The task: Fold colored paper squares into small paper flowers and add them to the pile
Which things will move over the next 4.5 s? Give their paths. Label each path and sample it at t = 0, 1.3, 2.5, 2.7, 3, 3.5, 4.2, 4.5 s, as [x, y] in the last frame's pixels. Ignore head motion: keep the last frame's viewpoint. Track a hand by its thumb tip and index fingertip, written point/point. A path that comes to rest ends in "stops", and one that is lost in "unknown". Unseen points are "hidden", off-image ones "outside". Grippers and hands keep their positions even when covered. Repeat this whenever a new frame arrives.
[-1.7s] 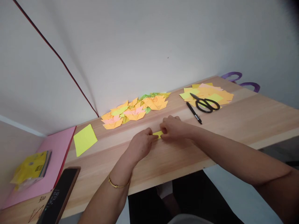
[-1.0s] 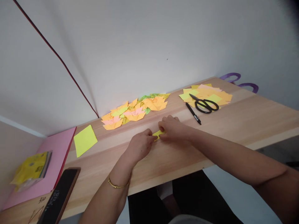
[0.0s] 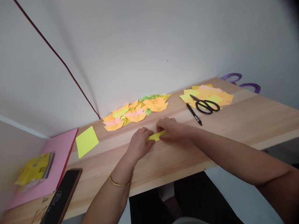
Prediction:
folded yellow paper: [157, 136] [151, 126] [151, 128] [149, 128] [154, 134] [158, 137] [157, 136] [155, 137]
left hand: [153, 141]/[154, 135] [153, 131]/[152, 130] [153, 132]/[152, 131] [153, 131]/[151, 130] [143, 126]/[142, 126] [152, 137]/[156, 138] [151, 140]/[151, 137] [152, 140]/[150, 140]
right hand: [163, 136]/[162, 134] [155, 125]/[157, 126] [155, 126]/[158, 129] [155, 127]/[158, 129] [160, 131]/[163, 134] [161, 131]/[160, 132] [161, 139]/[159, 134] [161, 135]/[158, 135]

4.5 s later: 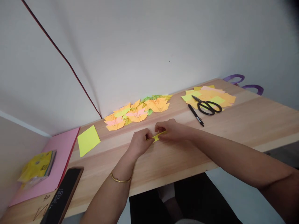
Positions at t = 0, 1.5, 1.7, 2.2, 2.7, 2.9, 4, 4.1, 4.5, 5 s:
folded yellow paper: [156, 137] [157, 125] [153, 128] [155, 129] [153, 131] [153, 129] [155, 130] [156, 129] [154, 128] [152, 127]
left hand: [153, 140]/[151, 140] [147, 126]/[146, 126] [155, 132]/[154, 129] [153, 130]/[153, 131] [152, 130]/[151, 127] [150, 128]/[144, 124] [151, 128]/[150, 132] [146, 125]/[146, 129] [155, 131]/[153, 135] [154, 130]/[153, 131]
right hand: [162, 136]/[160, 135] [161, 124]/[163, 125] [157, 126]/[159, 127] [157, 127]/[159, 129] [158, 126]/[154, 128] [157, 122]/[158, 125] [156, 128]/[161, 129] [157, 127]/[162, 129] [156, 128]/[158, 129] [154, 129]/[160, 131]

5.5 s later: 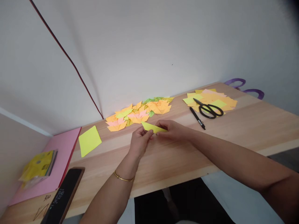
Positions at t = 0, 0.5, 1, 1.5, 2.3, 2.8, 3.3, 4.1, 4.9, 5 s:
folded yellow paper: [154, 128] [153, 130] [154, 130] [155, 130] [153, 135] [153, 126] [146, 124] [151, 127] stops
left hand: [153, 131]/[152, 130] [157, 134]/[156, 133] [153, 133]/[151, 132] [157, 133]/[156, 135] [155, 131]/[152, 132] [154, 130]/[152, 130] [145, 127]/[143, 129] [153, 130]/[152, 129] stops
right hand: [158, 134]/[159, 133] [157, 137]/[156, 134] [160, 124]/[160, 125] [157, 130]/[162, 132] [157, 133]/[159, 134] [158, 130]/[161, 133] [161, 131]/[161, 129] [158, 131]/[156, 130] [154, 128]/[155, 128] [154, 127]/[155, 127]

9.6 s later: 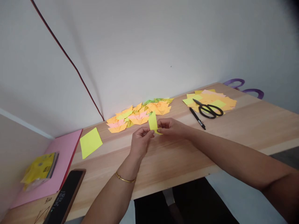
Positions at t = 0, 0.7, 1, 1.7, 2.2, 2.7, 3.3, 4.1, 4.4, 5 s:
folded yellow paper: [154, 126] [153, 128] [155, 126] [153, 126] [154, 127] [154, 125] [156, 128] [157, 131] [157, 133] [158, 135]

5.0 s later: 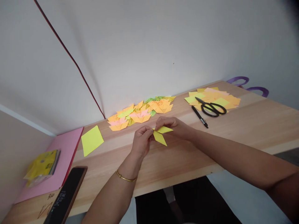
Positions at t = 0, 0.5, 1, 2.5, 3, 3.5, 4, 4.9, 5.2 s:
folded yellow paper: [159, 133] [157, 129] [160, 130] [160, 128] [157, 126] stops
left hand: [154, 130]/[153, 133] [150, 126]/[152, 131] [154, 128]/[156, 129] [161, 133]/[160, 134] [157, 130]/[156, 132] [158, 131]/[156, 133] [159, 132]/[157, 134] stops
right hand: [160, 132]/[157, 132] [162, 130]/[154, 122] [160, 126]/[158, 127] [161, 129]/[162, 130] [160, 127]/[160, 127] [159, 128]/[159, 128] [158, 129]/[161, 133] stops

